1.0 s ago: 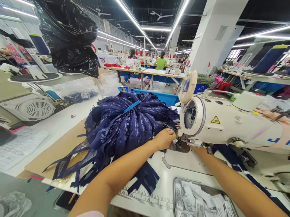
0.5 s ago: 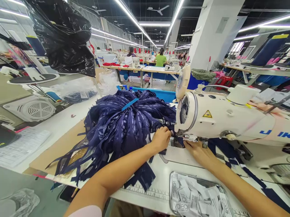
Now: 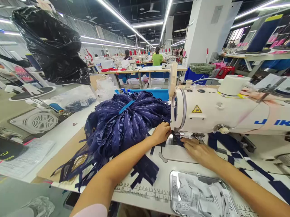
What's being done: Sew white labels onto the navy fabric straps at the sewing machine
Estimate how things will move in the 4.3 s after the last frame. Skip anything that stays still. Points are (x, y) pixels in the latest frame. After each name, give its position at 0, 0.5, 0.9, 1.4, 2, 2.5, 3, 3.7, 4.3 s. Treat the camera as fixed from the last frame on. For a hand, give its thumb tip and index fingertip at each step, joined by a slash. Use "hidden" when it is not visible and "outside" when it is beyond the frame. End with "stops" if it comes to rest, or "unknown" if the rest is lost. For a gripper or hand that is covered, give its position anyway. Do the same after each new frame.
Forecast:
bundle of navy straps: (122, 125) (122, 125) (122, 125) (122, 125) (122, 125) (122, 125) (120, 126) (118, 138) (120, 127)
left hand: (169, 132)/(171, 133) (170, 130)/(171, 131) (169, 131)/(172, 131) (170, 130)/(172, 130) (170, 130)/(171, 131) (168, 133)/(171, 133) (148, 141)/(149, 141) (152, 182)/(151, 182) (143, 146)/(148, 146)
right hand: (190, 147)/(185, 148) (191, 148)/(184, 148) (190, 147)/(183, 148) (186, 146)/(181, 149) (185, 145)/(181, 147) (195, 140)/(187, 139) (189, 144)/(187, 145) (153, 120)/(153, 124) (183, 154)/(177, 150)

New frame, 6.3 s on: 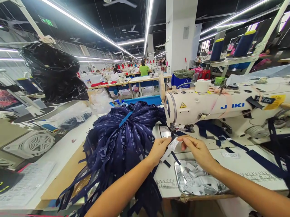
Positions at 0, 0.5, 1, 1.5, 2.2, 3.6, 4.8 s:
white label: (171, 147) (188, 144) (194, 148) (190, 153) (184, 162) (185, 160) (186, 149)
narrow navy strap: (174, 157) (179, 163) (180, 164) (182, 166) (181, 169) (181, 170) (179, 167)
left hand: (173, 137)/(174, 146) (186, 148)/(185, 143) (186, 161)/(189, 160) (181, 154)/(184, 157) (182, 156)/(186, 159) (183, 154)/(186, 158) (187, 155)/(188, 149)
right hand: (183, 138)/(178, 143) (200, 136)/(193, 140) (201, 140)/(200, 139) (196, 152)/(196, 153) (188, 155)/(188, 159) (188, 153)/(189, 157) (189, 142)/(193, 148)

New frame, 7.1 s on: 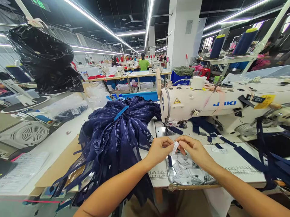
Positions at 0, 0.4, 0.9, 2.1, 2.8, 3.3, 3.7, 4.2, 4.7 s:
white label: (175, 148) (176, 148) (173, 150) (174, 149) (177, 139) (175, 136) (174, 136) (182, 137) (179, 144)
narrow navy strap: (170, 161) (171, 161) (171, 162) (169, 161) (169, 157) (162, 155) (162, 156) (166, 158) (167, 158)
left hand: (179, 146)/(176, 149) (181, 145)/(177, 148) (179, 145)/(174, 149) (176, 145)/(174, 148) (173, 139)/(174, 141) (173, 140)/(176, 138) (173, 140)/(177, 139) (168, 152)/(171, 149) (180, 144)/(177, 147)
right hand: (179, 143)/(177, 145) (182, 148)/(178, 149) (190, 135)/(194, 142) (182, 153)/(175, 150) (180, 140)/(177, 137) (178, 137)/(178, 140) (178, 138)/(177, 141) (185, 137)/(188, 141) (182, 145)/(186, 148)

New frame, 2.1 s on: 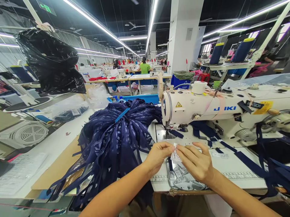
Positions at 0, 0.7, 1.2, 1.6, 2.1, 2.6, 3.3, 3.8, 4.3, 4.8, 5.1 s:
white label: (175, 152) (177, 142) (175, 139) (175, 139) (182, 140) (180, 148) (185, 143) (173, 148) (172, 147) (170, 145) (169, 144)
narrow navy strap: (170, 164) (170, 160) (162, 158) (163, 159) (167, 161) (168, 162) (167, 166) (172, 160) (169, 160) (167, 156) (167, 157)
left hand: (178, 148)/(175, 151) (174, 142)/(175, 144) (174, 144)/(177, 142) (174, 143)/(178, 143) (169, 156)/(172, 152) (181, 148)/(178, 150) (174, 155)/(174, 154) (176, 146)/(173, 151) (176, 147)/(172, 150) (173, 144)/(169, 146) (173, 146)/(170, 147)
right hand: (184, 157)/(177, 153) (181, 144)/(178, 140) (178, 141)/(178, 143) (178, 141)/(177, 144) (186, 141)/(189, 144) (183, 148)/(186, 152) (189, 144)/(194, 148) (177, 146)/(177, 150) (175, 145)/(176, 147) (171, 142)/(174, 145) (172, 143)/(174, 146)

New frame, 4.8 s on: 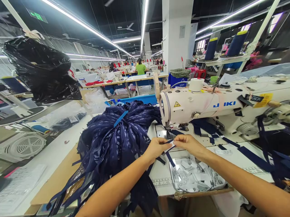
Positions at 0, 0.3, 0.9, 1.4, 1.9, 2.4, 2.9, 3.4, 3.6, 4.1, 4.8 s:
white label: (171, 146) (171, 145) (172, 138) hidden hidden hidden hidden hidden hidden hidden hidden
narrow navy strap: (170, 159) (170, 159) (160, 159) (155, 165) (156, 166) (156, 166) (156, 165) (158, 165) (158, 166) (158, 167) (154, 164)
small navy fabric piece: hidden hidden (204, 124) (178, 137) (172, 138) (173, 137) (173, 141) (172, 142) (171, 142) (171, 143) (170, 144)
left hand: (174, 146)/(171, 148) (175, 147)/(171, 149) (173, 140)/(170, 143) (167, 146)/(164, 149) (167, 146)/(164, 149) (167, 146)/(165, 149) (168, 144)/(167, 146) (170, 145)/(168, 146) (169, 145)/(168, 145) (168, 145)/(167, 147) (166, 150)/(167, 149)
right hand: (173, 143)/(176, 146) (174, 144)/(176, 147) (208, 131)/(205, 135) (187, 133)/(178, 134) (173, 140)/(174, 141) (176, 141)/(177, 145) (174, 138)/(175, 143) (173, 139)/(175, 144) (173, 139)/(174, 144) (174, 143)/(170, 146) (180, 147)/(172, 146)

